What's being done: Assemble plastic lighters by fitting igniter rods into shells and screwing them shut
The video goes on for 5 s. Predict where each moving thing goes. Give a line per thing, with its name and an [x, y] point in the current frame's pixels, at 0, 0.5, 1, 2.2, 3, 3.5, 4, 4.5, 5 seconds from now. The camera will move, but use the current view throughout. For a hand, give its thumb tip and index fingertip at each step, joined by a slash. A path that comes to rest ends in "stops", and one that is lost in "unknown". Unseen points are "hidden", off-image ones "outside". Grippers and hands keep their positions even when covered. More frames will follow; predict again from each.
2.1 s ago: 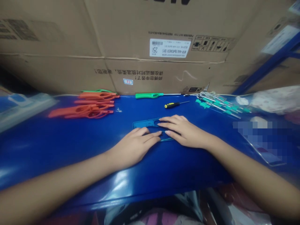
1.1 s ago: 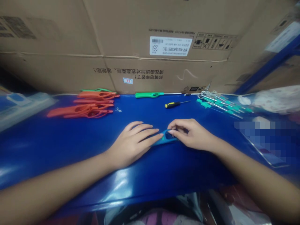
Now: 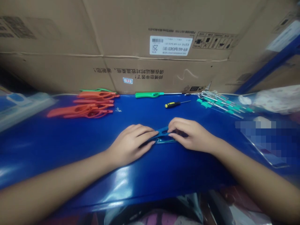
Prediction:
blue plastic lighter shell cover half: [159, 133] [159, 137] [159, 139] [158, 139] [158, 138] [156, 136] [156, 136] [157, 134] [158, 129]
blue lighter shell half with metal igniter rod: [165, 141] [165, 141] [164, 142] [164, 142] [164, 141] [163, 139] [162, 141] [164, 138] [164, 133]
left hand: [153, 143]/[159, 134] [154, 145]/[158, 134] [153, 145]/[156, 137] [154, 144]/[156, 136] [152, 146]/[156, 136] [155, 137]/[155, 138] [155, 140]/[156, 137] [154, 139]/[152, 135] [153, 132]/[151, 129]
right hand: [171, 135]/[170, 135] [168, 131]/[167, 133] [167, 144]/[165, 135] [166, 145]/[167, 137] [166, 144]/[164, 136] [166, 140]/[161, 128] [166, 140]/[161, 132] [169, 131]/[168, 131] [168, 134]/[171, 131]

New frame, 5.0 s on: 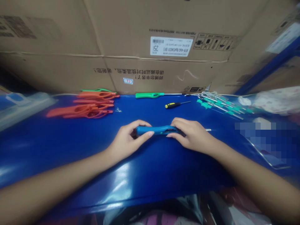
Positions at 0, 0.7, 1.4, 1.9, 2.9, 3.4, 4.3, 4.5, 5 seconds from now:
blue plastic lighter shell cover half: [158, 129] [161, 128] [163, 131] [162, 131] [168, 118] [169, 117] [170, 123] [170, 124] [160, 126]
blue lighter shell half with metal igniter rod: [165, 133] [169, 132] [168, 136] [165, 135] [166, 133] [167, 137] [166, 140] stops
left hand: [153, 133]/[151, 129] [154, 138]/[152, 121] [155, 141]/[151, 128] [154, 138]/[150, 128] [154, 138]/[152, 128] [152, 135]/[152, 130] [155, 145]/[159, 137] [155, 144]/[160, 137] [155, 147]/[161, 137]
right hand: [168, 135]/[172, 132] [167, 134]/[167, 125] [167, 139]/[164, 127] [166, 137]/[161, 130] [172, 119]/[171, 125] [173, 118]/[171, 120] [172, 127]/[170, 119] [172, 130]/[170, 121] [176, 118]/[171, 115]

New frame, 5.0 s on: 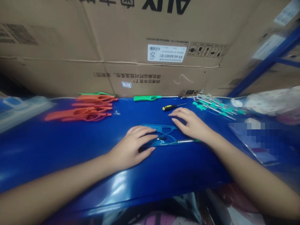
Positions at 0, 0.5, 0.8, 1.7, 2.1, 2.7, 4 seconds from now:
small green plastic trigger: hidden [199, 107] [199, 107] [186, 116] [178, 119] [176, 117] [160, 140]
right hand: [173, 120]/[168, 117] [199, 111]/[200, 109] [202, 111]/[199, 111] [187, 116]/[185, 115] [184, 120]/[181, 121] [180, 119]/[179, 118] [166, 140]/[167, 143]

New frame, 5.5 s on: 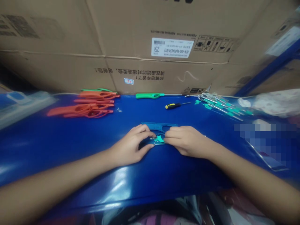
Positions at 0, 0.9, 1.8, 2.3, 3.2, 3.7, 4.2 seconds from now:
left hand: [153, 144]/[157, 138] [153, 144]/[160, 136] [152, 145]/[161, 139] [150, 145]/[161, 137] [148, 145]/[160, 137] [152, 145]/[161, 133] [151, 121]/[158, 127]
right hand: [171, 141]/[168, 144] [171, 142]/[167, 143] [189, 106]/[185, 104] [208, 109]/[208, 106] [208, 94]/[210, 90] [206, 97]/[207, 93] [178, 115]/[172, 111]

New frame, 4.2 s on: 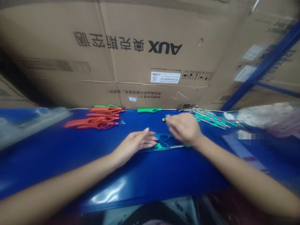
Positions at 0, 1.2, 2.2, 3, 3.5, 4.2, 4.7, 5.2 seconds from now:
clear lighter fuel tank with valve: [168, 117] [145, 150] stops
left hand: [151, 130]/[156, 135] [148, 152]/[152, 148] stops
right hand: [172, 125]/[167, 122] [158, 151]/[155, 150] [157, 151]/[154, 149] [157, 151]/[155, 149] [157, 151]/[155, 150] [157, 150]/[156, 150] [159, 145]/[161, 144] [156, 148]/[157, 153]

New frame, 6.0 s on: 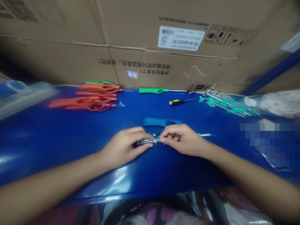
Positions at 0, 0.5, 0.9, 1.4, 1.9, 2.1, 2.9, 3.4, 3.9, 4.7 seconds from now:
right hand: [161, 140]/[161, 143] [160, 140]/[160, 144] [160, 139]/[160, 141] [159, 137]/[160, 141] [159, 138]/[160, 142] [159, 138]/[160, 141] [158, 139]/[159, 143] [158, 138]/[159, 141] [158, 138]/[160, 142] [165, 132]/[160, 131]

